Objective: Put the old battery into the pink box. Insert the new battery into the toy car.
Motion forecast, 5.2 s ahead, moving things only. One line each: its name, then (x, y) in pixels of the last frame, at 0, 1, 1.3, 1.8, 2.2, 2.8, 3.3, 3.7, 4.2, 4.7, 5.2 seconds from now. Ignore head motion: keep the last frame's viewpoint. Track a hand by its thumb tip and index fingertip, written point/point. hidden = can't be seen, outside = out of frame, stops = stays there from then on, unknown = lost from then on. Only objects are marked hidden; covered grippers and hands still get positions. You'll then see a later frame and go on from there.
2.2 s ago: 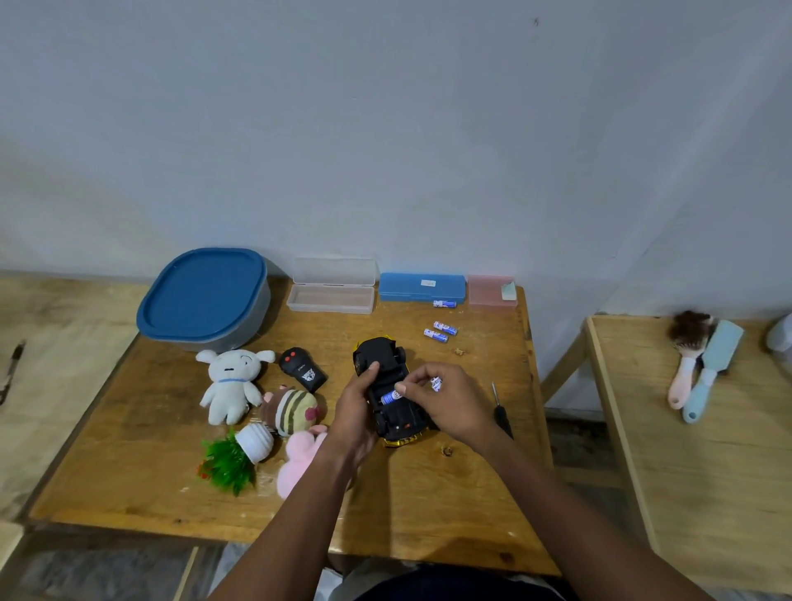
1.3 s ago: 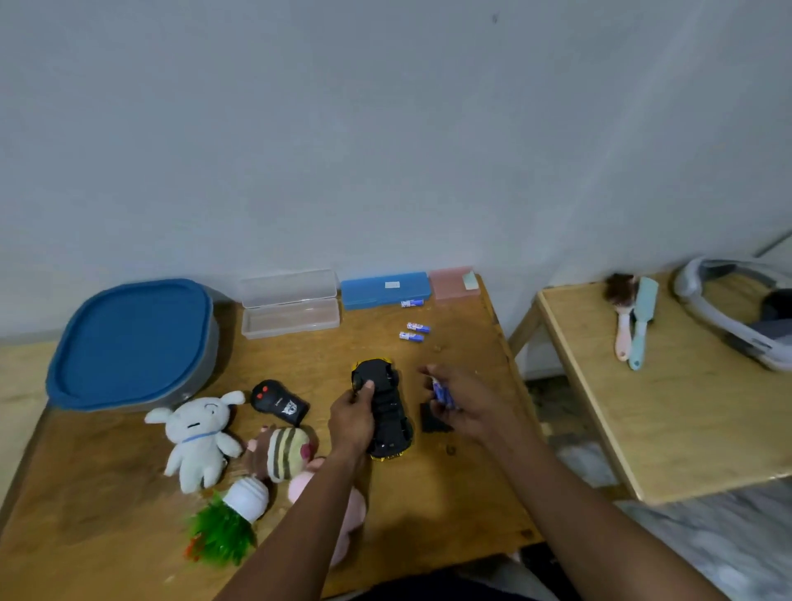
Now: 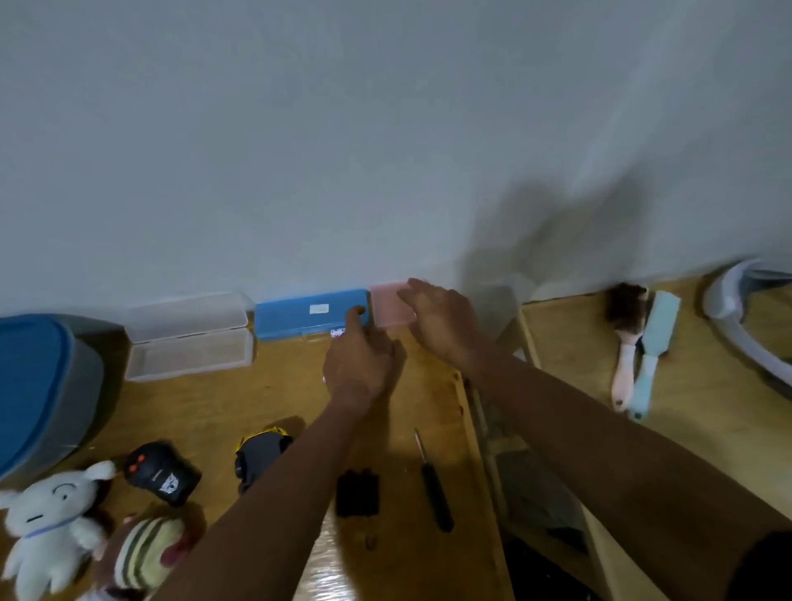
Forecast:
black and yellow toy car: (261, 461) (261, 461) (261, 461) (261, 461) (261, 461) (261, 461) (261, 461) (261, 461) (261, 461) (261, 461) (280, 488)
pink plastic box: (392, 305) (409, 308) (404, 311) (405, 310) (405, 308) (404, 307) (399, 316) (401, 314) (399, 303) stops
bunch of blue and white batteries: hidden (426, 268) (430, 282) (408, 317) (400, 321) (399, 321) (392, 312) stops
left hand: (383, 333)/(360, 306) (387, 335)/(387, 332) (387, 337)/(387, 333) (389, 343)/(389, 341) (388, 346)/(390, 343) (389, 339)/(386, 335) (389, 340)/(371, 316) (377, 331)/(370, 316) (379, 320)/(376, 311) (312, 396)/(299, 372) (240, 498)/(259, 490)
right hand: (412, 315)/(401, 292) (411, 269)/(408, 264) (419, 278)/(428, 274) (409, 323)/(401, 317) (396, 328)/(389, 315) (406, 323)/(401, 315) (423, 290)/(420, 286) (418, 331)/(413, 312) (417, 316)/(410, 306) (380, 378)/(380, 347) (283, 512)/(289, 476)

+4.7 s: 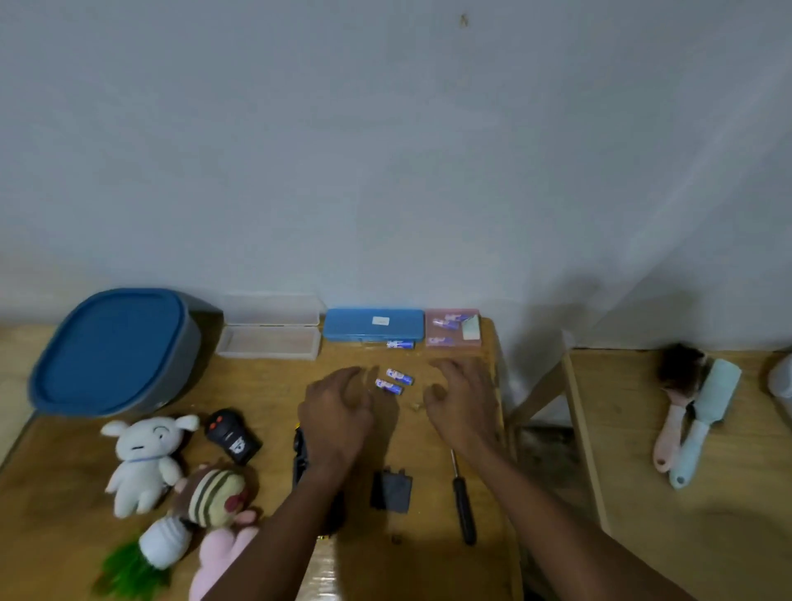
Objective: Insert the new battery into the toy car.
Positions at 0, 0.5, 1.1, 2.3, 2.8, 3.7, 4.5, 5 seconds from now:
black and yellow toy car: (312, 481) (333, 462) (324, 441) (325, 419) (321, 412) (313, 403) (300, 391) (299, 397)
blue and white AA battery: (389, 387) (389, 387) (389, 387) (353, 422) (300, 479) (283, 485) (269, 458) (273, 444)
left hand: (368, 392)/(360, 369) (296, 466)/(310, 464) (282, 429)/(315, 431) (271, 418)/(318, 418) (254, 434)/(313, 415) (256, 427)/(315, 410) (229, 409)/(295, 388) (242, 401)/(298, 387)
right hand: (428, 388)/(432, 361) (329, 486)/(337, 458) (360, 415)/(356, 431) (365, 411)/(368, 411) (316, 466)/(320, 455) (301, 466)/(300, 452) (289, 446)/(295, 415) (291, 440)/(300, 412)

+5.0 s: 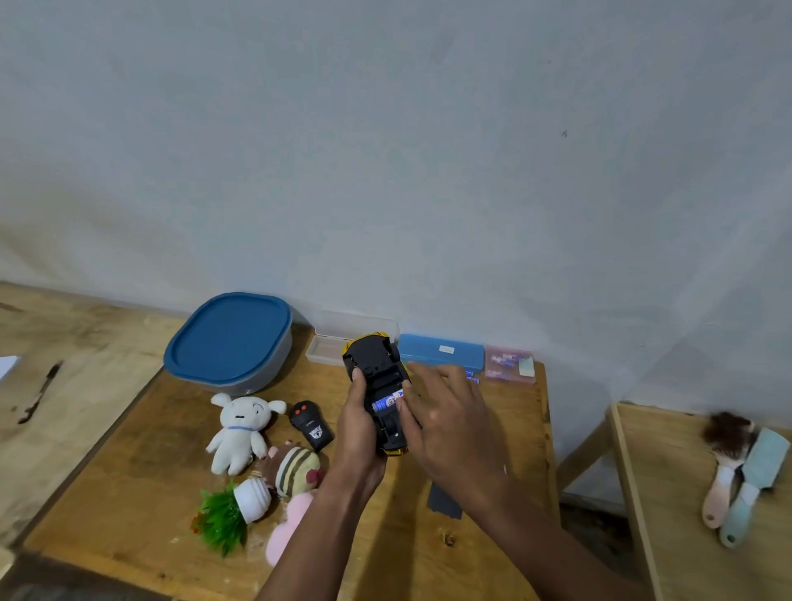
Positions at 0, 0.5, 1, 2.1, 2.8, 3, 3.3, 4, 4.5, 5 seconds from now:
black and yellow toy car: (381, 393) (371, 388) (375, 406) (382, 424) (406, 418) (410, 413) (407, 404) (398, 404) (400, 397) (400, 397)
blue and white AA battery: (389, 400) (374, 388) (375, 405) (380, 426) (407, 430) (412, 426) (409, 417) (418, 414) (414, 408) (408, 403)
blue and white AA battery: (457, 377) (457, 377) (457, 377) (433, 399) (427, 396) (423, 400) (414, 390) (398, 414) (408, 398) (403, 393)
left hand: (361, 370)/(399, 370) (351, 367)/(387, 373) (357, 383)/(387, 386) (363, 396)/(397, 402) (382, 391)/(424, 389) (386, 387)/(424, 380) (385, 378)/(421, 374) (379, 381)/(417, 375) (383, 372)/(405, 364) (380, 374)/(403, 373)
right hand: (404, 397)/(406, 383) (390, 393)/(390, 380) (442, 395)/(441, 389) (437, 396)/(440, 394) (430, 389)/(437, 376) (423, 394)/(425, 377) (417, 391)/(413, 368) (392, 409)/(398, 397) (392, 401)/(448, 352) (388, 397)/(432, 360)

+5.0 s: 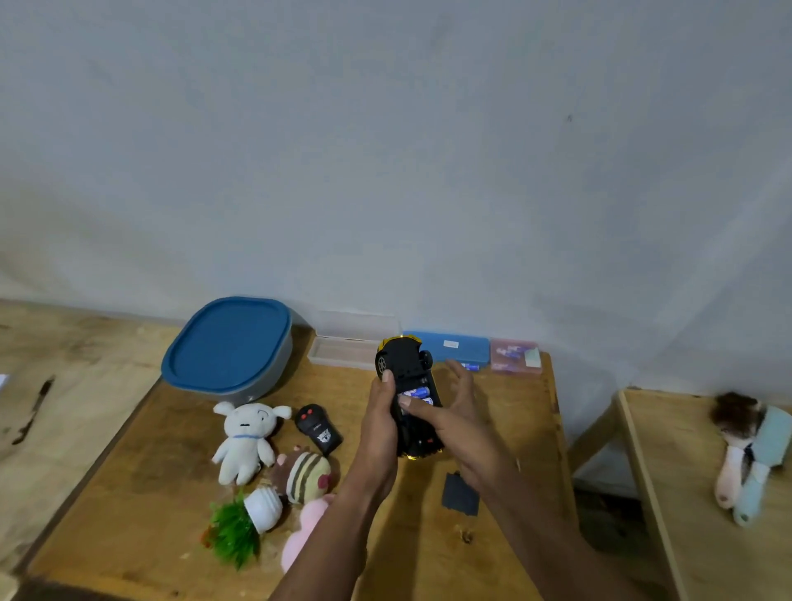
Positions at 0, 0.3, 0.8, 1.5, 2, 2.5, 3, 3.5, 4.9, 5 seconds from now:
black and yellow toy car: (411, 397) (401, 395) (398, 392) (399, 416) (415, 419) (411, 425) (413, 417) (419, 412) stops
blue and white AA battery: (421, 403) (403, 401) (399, 397) (401, 421) (418, 427) (415, 433) (415, 428) (423, 423) stops
blue and white AA battery: (416, 393) (400, 390) (396, 385) (397, 410) (414, 418) (410, 425) (409, 419) (417, 414) stops
blue and white AA battery: (469, 367) (469, 367) (462, 363) (447, 379) (446, 373) (431, 392) (413, 400) (420, 393) stops
left hand: (390, 374)/(412, 372) (380, 370)/(402, 382) (382, 370)/(412, 382) (376, 388)/(410, 401) (389, 393)/(429, 396) (380, 394)/(428, 391) (382, 389)/(427, 387) (389, 386)/(432, 384) stops
right hand: (399, 398)/(441, 357) (437, 377)/(446, 372) (457, 373)/(461, 364) (441, 386)/(445, 381) (452, 375)/(454, 365) (437, 389)/(445, 384) (420, 400)/(424, 388) (432, 392)/(434, 381) (431, 391)/(432, 373) (431, 389)/(433, 372)

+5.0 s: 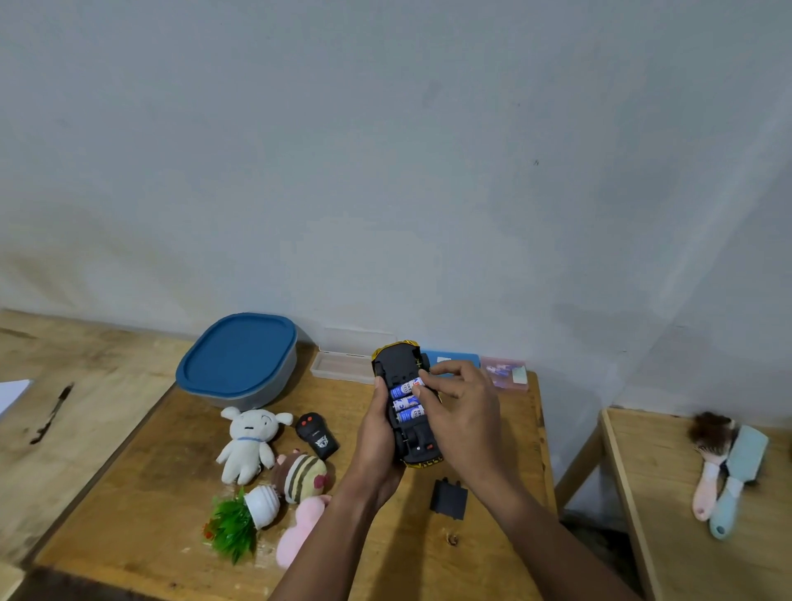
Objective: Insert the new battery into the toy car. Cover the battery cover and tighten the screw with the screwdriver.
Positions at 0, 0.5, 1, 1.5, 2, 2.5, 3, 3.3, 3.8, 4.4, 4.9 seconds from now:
black and yellow toy car: (407, 403) (401, 408) (396, 436) (403, 482) (407, 480) (402, 480) (413, 465) (410, 459) (407, 458) (438, 487) (441, 501)
blue and white AA battery: (411, 413) (403, 417) (397, 442) (404, 489) (407, 490) (401, 489) (412, 483) hidden hidden hidden hidden
blue and white AA battery: (407, 401) (399, 406) (396, 432) (404, 478) (407, 478) (401, 477) hidden hidden hidden hidden hidden
blue and white AA battery: (407, 388) (401, 394) (395, 421) (403, 468) (406, 467) (399, 465) hidden hidden hidden hidden hidden
black battery cover: (448, 498) (448, 498) (448, 498) (448, 498) (449, 495) (454, 440) (412, 460) (409, 459) (407, 454) (438, 484) (443, 499)
left hand: (382, 379)/(424, 379) (379, 382)/(419, 385) (373, 413)/(408, 419) (385, 447)/(414, 462) (386, 444)/(427, 459) (379, 444)/(421, 453) (383, 428)/(419, 429) (377, 425)/(414, 424) (396, 426)/(425, 428) (433, 460)/(440, 457) (437, 476)/(441, 475)
right hand: (417, 383)/(420, 369) (417, 398)/(415, 384) (410, 430)/(408, 407) (454, 492)/(456, 472) (450, 502)/(451, 476) (460, 447)/(453, 430) (425, 450)/(413, 436) (423, 445)/(408, 426) (413, 442)/(407, 416) (462, 480)/(489, 443) (487, 495)/(493, 485)

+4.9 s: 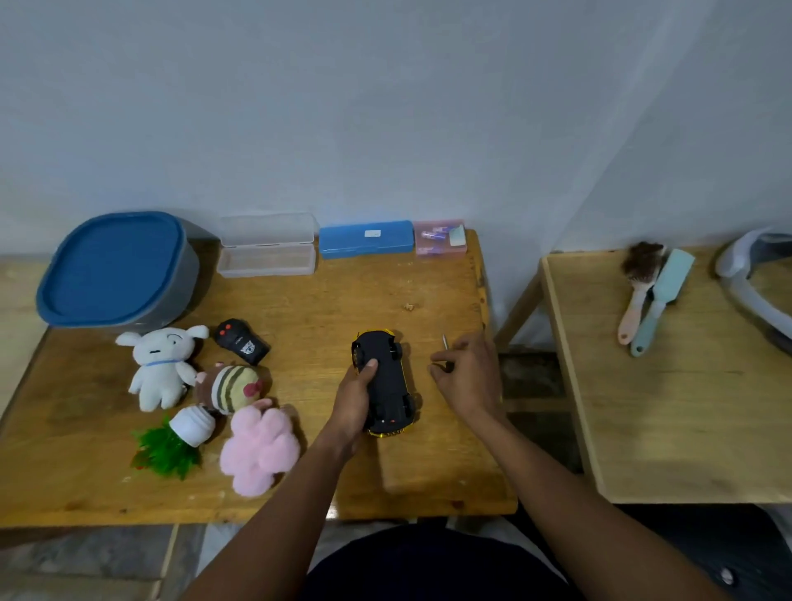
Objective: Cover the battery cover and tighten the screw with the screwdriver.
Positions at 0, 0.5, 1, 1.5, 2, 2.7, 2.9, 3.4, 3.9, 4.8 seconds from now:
black and yellow toy car: (384, 382) (385, 383) (383, 385) (383, 387) (383, 386) (383, 387) (382, 389) (383, 389) (383, 389) (347, 378)
black battery cover: (385, 379) (385, 380) (382, 385) (380, 387) (380, 386) (380, 387) (380, 389) (381, 388) (380, 388) (342, 381)
black-handled screwdriver: (448, 359) (448, 359) (448, 359) (448, 359) (448, 359) (448, 359) (448, 359) (448, 359) (448, 359) (381, 362)
left hand: (375, 360)/(382, 357) (375, 362)/(383, 359) (374, 364)/(384, 359) (374, 367)/(383, 357) (373, 366)/(382, 358) (375, 368)/(383, 357) (375, 368)/(382, 357) (375, 368)/(382, 358) (374, 370)/(382, 363) (335, 355)/(347, 346)
right hand: (429, 366)/(435, 355) (433, 365)/(433, 363) (392, 361)/(392, 360) (390, 363)/(390, 365) (392, 367)/(386, 360) (387, 361)/(383, 360) (386, 362)/(383, 362) (384, 364)/(384, 358) (434, 365)/(437, 350) (373, 363)/(364, 356)

